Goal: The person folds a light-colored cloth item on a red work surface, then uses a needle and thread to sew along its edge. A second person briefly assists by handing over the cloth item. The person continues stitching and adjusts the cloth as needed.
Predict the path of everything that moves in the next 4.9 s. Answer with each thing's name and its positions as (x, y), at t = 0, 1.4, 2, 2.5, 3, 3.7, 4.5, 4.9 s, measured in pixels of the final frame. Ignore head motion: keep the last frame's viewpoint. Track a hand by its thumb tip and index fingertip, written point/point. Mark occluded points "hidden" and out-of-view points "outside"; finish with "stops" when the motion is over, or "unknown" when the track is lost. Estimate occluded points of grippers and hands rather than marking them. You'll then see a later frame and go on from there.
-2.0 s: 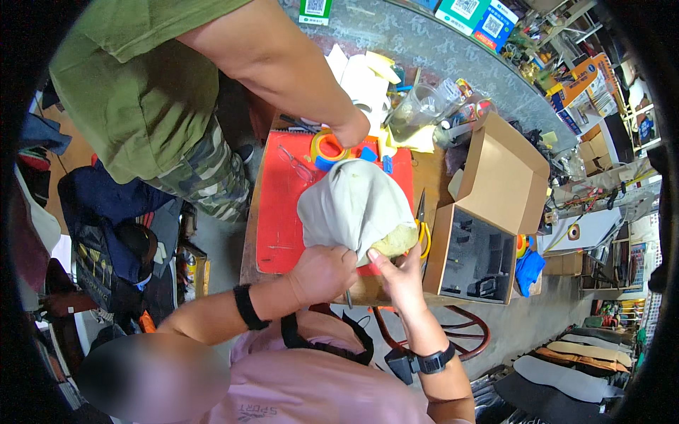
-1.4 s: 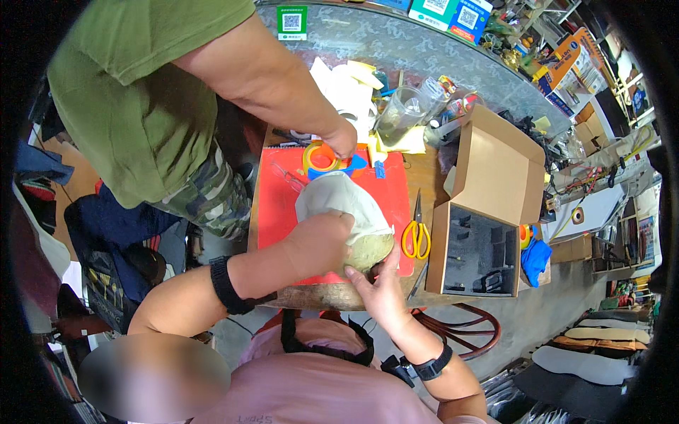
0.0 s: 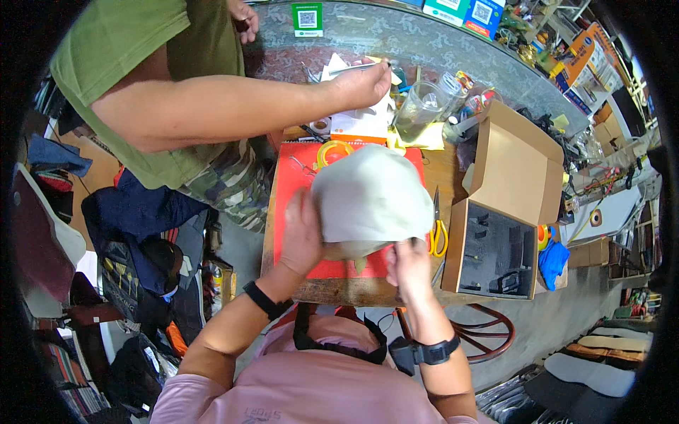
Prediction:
foam headrest with light cloth cover: (371, 204) (377, 237) (381, 240) (374, 263) (388, 247) (384, 235) (350, 221) (362, 242)
left hand: (317, 223)/(311, 202) (382, 248)/(378, 239) (376, 255)/(377, 218) (340, 219)/(338, 221) (359, 258)/(344, 246) (362, 305)/(355, 296) (373, 266)/(379, 255) (353, 283)/(341, 264)
right hand: (401, 229)/(397, 233) (385, 280)/(420, 257) (405, 273)/(419, 259) (397, 295)/(413, 269) (402, 287)/(419, 269) (380, 285)/(412, 260) (353, 273)/(352, 263) (370, 284)/(393, 265)

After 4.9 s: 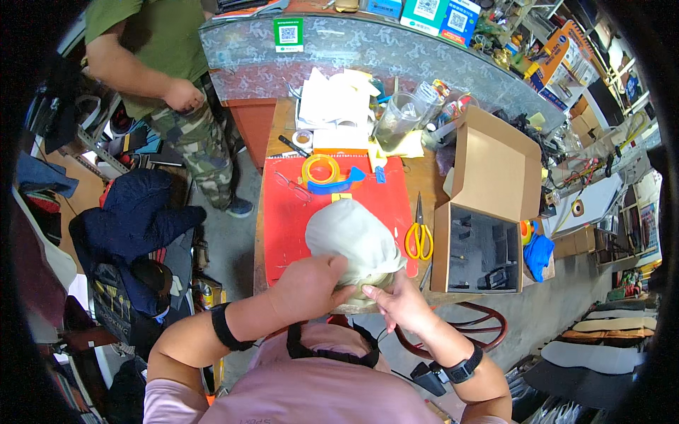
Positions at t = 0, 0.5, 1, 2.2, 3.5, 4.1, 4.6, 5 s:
foam headrest with light cloth cover: (354, 250) (353, 233) (355, 253) (347, 257) (352, 277) (342, 275) (342, 275) (350, 275)
left hand: (349, 290)/(336, 273) (360, 300)/(351, 294) (338, 274)/(323, 269) (297, 251)/(300, 248) (304, 250)/(303, 266) (300, 283)/(297, 291) (297, 290)/(291, 282) (316, 282)/(313, 261)
right hand: (364, 290)/(385, 270) (362, 260)/(376, 256) (372, 273)/(376, 272) (406, 250)/(398, 262) (416, 267)/(406, 280) (312, 307)/(303, 258) (312, 306)/(311, 253) (377, 270)/(377, 259)

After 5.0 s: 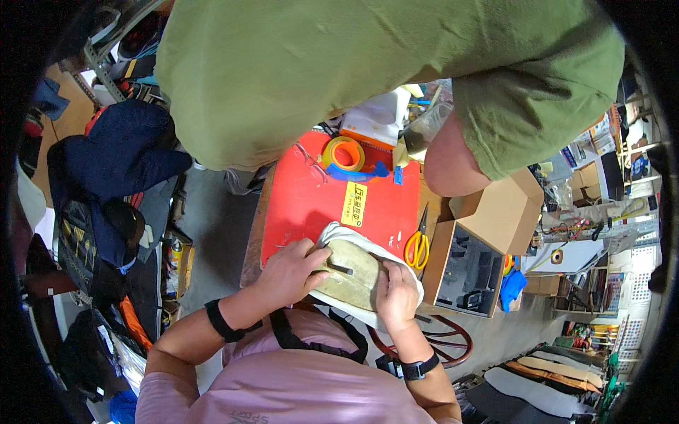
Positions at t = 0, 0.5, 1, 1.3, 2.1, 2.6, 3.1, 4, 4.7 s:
foam headrest with light cloth cover: (361, 276) (365, 272) (361, 272) (364, 272) (360, 271) (361, 272) (362, 277) (358, 286) (348, 283)
left hand: (326, 277)/(327, 253) (335, 267)/(338, 246) (332, 271)/(335, 251) (337, 270)/(340, 250) (342, 267)/(339, 244) (312, 296)/(310, 284) (316, 293)/(311, 288) (332, 263)/(329, 255) (347, 250)/(341, 243)
right hand: (385, 275)/(388, 264) (405, 286)/(403, 285) (369, 243)/(369, 235) (369, 227)/(373, 222) (356, 242)/(356, 239) (353, 239)/(358, 243) (345, 250)/(352, 249) (404, 307)/(408, 296) (386, 262)/(389, 270)

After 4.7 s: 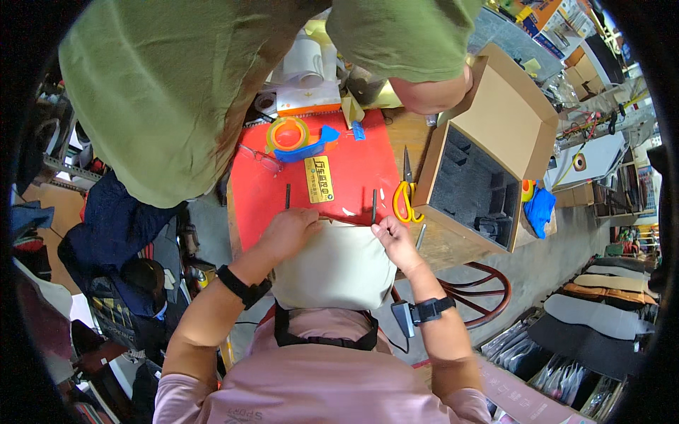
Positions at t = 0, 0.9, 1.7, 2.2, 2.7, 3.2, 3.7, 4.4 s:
foam headrest with light cloth cover: (334, 264) (351, 258) (325, 290) (329, 286) (332, 288) (333, 302) (312, 267) (305, 281)
left hand: (319, 230)/(312, 224) (285, 224)/(289, 224) (341, 250)/(326, 240) (334, 248)/(325, 243) (324, 255)/(313, 251) (337, 276)/(325, 270) (264, 260)/(265, 252) (286, 286)/(292, 253)
right hand: (370, 228)/(379, 236) (411, 276)/(403, 273) (341, 246)/(343, 234) (346, 221)/(345, 235) (341, 206)/(343, 223) (362, 230)/(367, 251) (319, 276)/(325, 262) (363, 280)/(368, 262)

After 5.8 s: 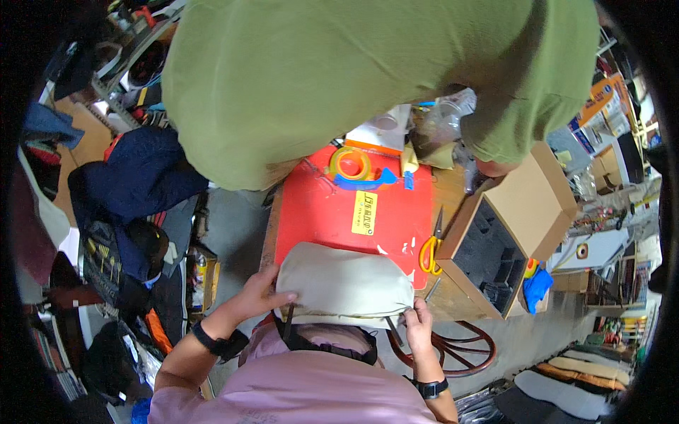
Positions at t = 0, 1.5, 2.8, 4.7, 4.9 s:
foam headrest with light cloth cover: (344, 286) (339, 278) (343, 289) (362, 273) (344, 278)
thin-framed eyeglasses: (316, 172) (316, 172) (325, 203) hidden hidden
left hand: (295, 290)/(286, 283) (273, 268)/(279, 273) (299, 206)/(305, 202) (320, 277)/(328, 256) (298, 285)/(301, 266)
right hand: (406, 310)/(402, 305) (397, 281)/(404, 272) (414, 283)/(414, 284) (492, 164)/(486, 160) (427, 186)/(429, 183)

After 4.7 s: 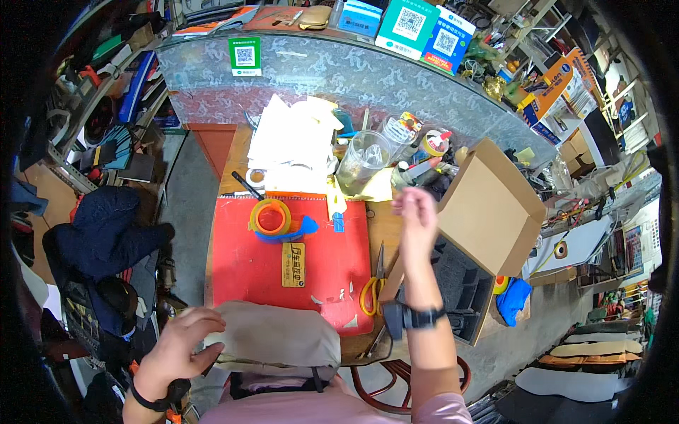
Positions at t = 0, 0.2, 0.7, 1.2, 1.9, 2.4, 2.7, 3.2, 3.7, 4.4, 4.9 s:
foam headrest with light cloth cover: (274, 337) (273, 336) (273, 334) (273, 338) (260, 364) stops
needle with dark thread: (370, 213) (369, 213) (370, 210) (387, 238) (312, 324) (296, 323) (295, 325) (299, 328) (301, 322) (302, 338) (294, 349)
left hand: (221, 349)/(222, 332) (222, 349)/(221, 332) (223, 339)/(222, 326) (214, 345)/(220, 330) (289, 320)/(289, 316) (291, 305)/(298, 308) (287, 305)/(292, 309) (296, 316)/(299, 317) (301, 311)/(303, 312) (285, 307)/(283, 318) (285, 340)/(292, 334)
right hand: (411, 195)/(404, 192) (366, 219)/(368, 216) (371, 207)/(372, 209) (412, 233)/(404, 236) (346, 307)/(338, 298) (315, 326)/(314, 308) (329, 320)/(327, 315) (312, 321)/(309, 311) (312, 321)/(313, 315) (342, 330)/(337, 324) (331, 352)/(329, 341)

